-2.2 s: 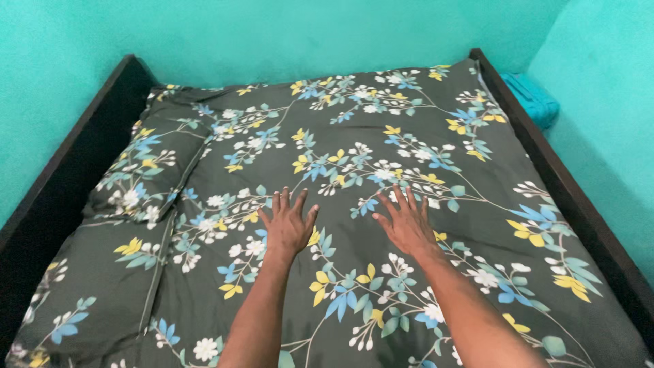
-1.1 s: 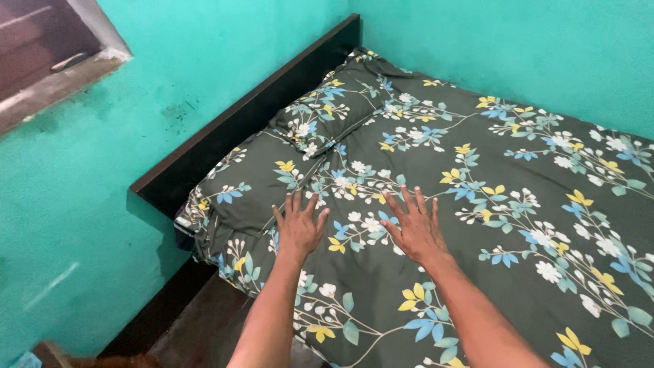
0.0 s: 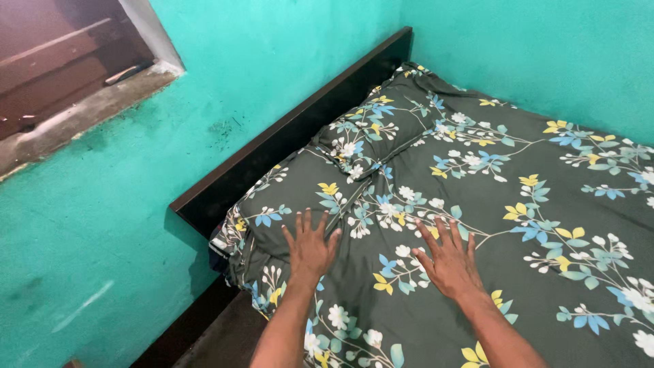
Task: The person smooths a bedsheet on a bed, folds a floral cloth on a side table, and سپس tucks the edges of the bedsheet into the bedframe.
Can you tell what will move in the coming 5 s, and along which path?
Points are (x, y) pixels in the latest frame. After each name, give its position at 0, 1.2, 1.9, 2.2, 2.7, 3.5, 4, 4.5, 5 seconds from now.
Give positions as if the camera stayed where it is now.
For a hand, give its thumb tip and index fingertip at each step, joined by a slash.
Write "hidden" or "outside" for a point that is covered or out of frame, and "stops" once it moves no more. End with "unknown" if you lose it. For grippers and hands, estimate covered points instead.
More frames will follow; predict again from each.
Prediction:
dark grey floral pillow: (298, 208) (298, 208) (298, 208) (298, 208) (304, 206) (305, 206) (285, 213) (282, 182) (311, 170)
left hand: (339, 231)/(325, 209) (297, 199)/(284, 182) (275, 193)/(266, 181) (289, 188)/(276, 174) (304, 189)/(287, 168) (301, 190)/(285, 177) (269, 192)/(254, 189) (257, 163)/(238, 159) (286, 145)/(264, 145)
right hand: (415, 252)/(419, 222) (383, 199)/(394, 181) (306, 206)/(318, 192) (323, 194)/(345, 200) (318, 203)/(345, 218) (316, 205)/(340, 220) (302, 205)/(321, 216) (301, 170)/(322, 180) (336, 146)/(358, 159)

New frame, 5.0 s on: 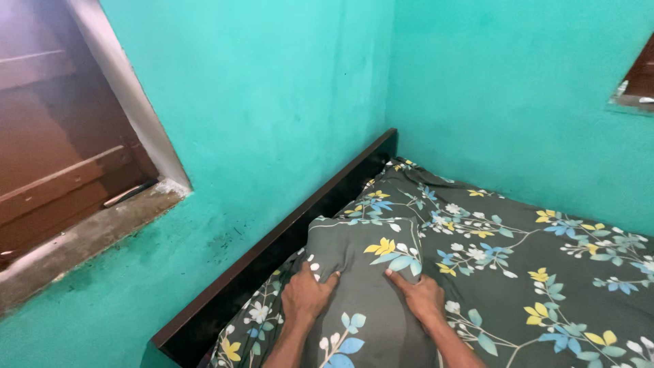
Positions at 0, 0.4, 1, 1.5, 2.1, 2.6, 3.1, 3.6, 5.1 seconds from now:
dark grey floral pillow: (361, 298) (419, 312) (555, 362) outside outside outside outside outside hidden
left hand: (338, 275)/(309, 271) (393, 285)/(359, 277) (508, 320)/(449, 302) (546, 350)/(476, 331) outside outside outside outside unknown
right hand: (388, 274)/(405, 282) (449, 285)/(468, 301) (579, 322)/(602, 335) (629, 351)/(638, 349) outside/(630, 364) outside outside outside unknown

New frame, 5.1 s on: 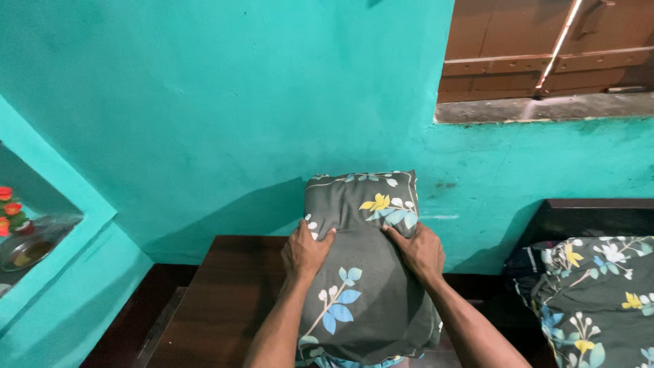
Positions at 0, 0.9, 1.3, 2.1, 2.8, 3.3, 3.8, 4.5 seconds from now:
dark grey floral pillow: (364, 259) (303, 285) (269, 279) (235, 251) (242, 257) (242, 269) (243, 276) (241, 278)
left hand: (334, 231)/(306, 224) (273, 251)/(247, 245) (242, 241)/(219, 235) (220, 222)/(200, 212) (226, 240)/(213, 238) (227, 253)/(213, 252) (228, 260)/(216, 260) (239, 265)/(234, 255)
right hand: (384, 228)/(408, 233) (324, 251)/(355, 253) (291, 241)/(326, 247) (255, 224)/(285, 227) (257, 240)/(278, 240) (258, 257)/(274, 256) (261, 264)/(277, 265) (248, 269)/(253, 256)

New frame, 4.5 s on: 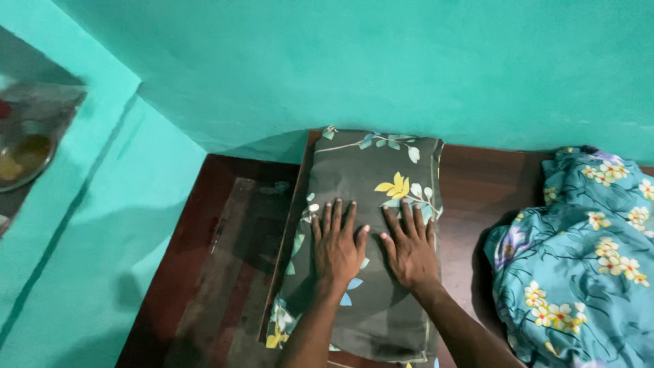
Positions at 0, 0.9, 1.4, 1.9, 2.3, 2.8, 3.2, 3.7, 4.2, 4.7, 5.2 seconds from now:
left hand: (365, 228)/(351, 203) (371, 232)/(346, 203) (408, 196)/(357, 154) (492, 217)/(414, 158) (531, 218)/(430, 148) outside unknown
right hand: (383, 236)/(387, 208) (398, 243)/(403, 206) (499, 235)/(521, 172) (608, 272)/(637, 183) outside outside unknown

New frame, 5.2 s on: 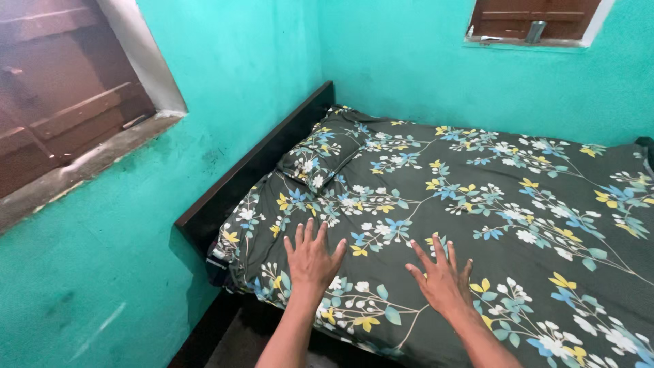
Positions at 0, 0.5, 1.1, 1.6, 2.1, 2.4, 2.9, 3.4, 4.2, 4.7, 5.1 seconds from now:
left hand: (344, 242)/(322, 222) (329, 205)/(312, 191) (330, 173)/(315, 160) (335, 162)/(322, 152) (334, 158)/(320, 149) (332, 154)/(319, 145) (315, 144)/(304, 136) (300, 144)/(292, 137) (305, 143)/(301, 135) (311, 139)/(307, 133) (312, 142)/(305, 136)
right hand: (410, 269)/(414, 243) (384, 221)/(390, 201) (376, 185)/(380, 166) (390, 173)/(394, 157) (390, 169)/(393, 158) (386, 164)/(389, 153) (367, 159)/(372, 148) (341, 160)/(346, 152) (329, 149)/(331, 140) (331, 156)/(342, 155) (328, 154)/(340, 157)

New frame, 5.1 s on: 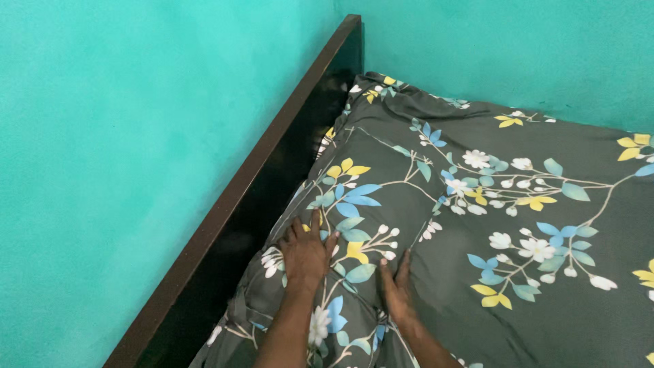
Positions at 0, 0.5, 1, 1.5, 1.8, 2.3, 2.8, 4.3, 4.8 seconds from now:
dark grey floral pillow: (347, 245) (356, 253) (374, 277) (417, 304) (470, 351) outside outside hidden hidden
left hand: (337, 234)/(314, 209) (350, 244)/(307, 224) (358, 254)/(344, 234) (401, 248)/(364, 223) (453, 296)/(398, 238) outside outside unknown
right hand: (383, 262)/(410, 251) (377, 263)/(381, 260) (432, 260)/(425, 270) (494, 277)/(517, 287) (612, 318)/(572, 294) outside outside unknown

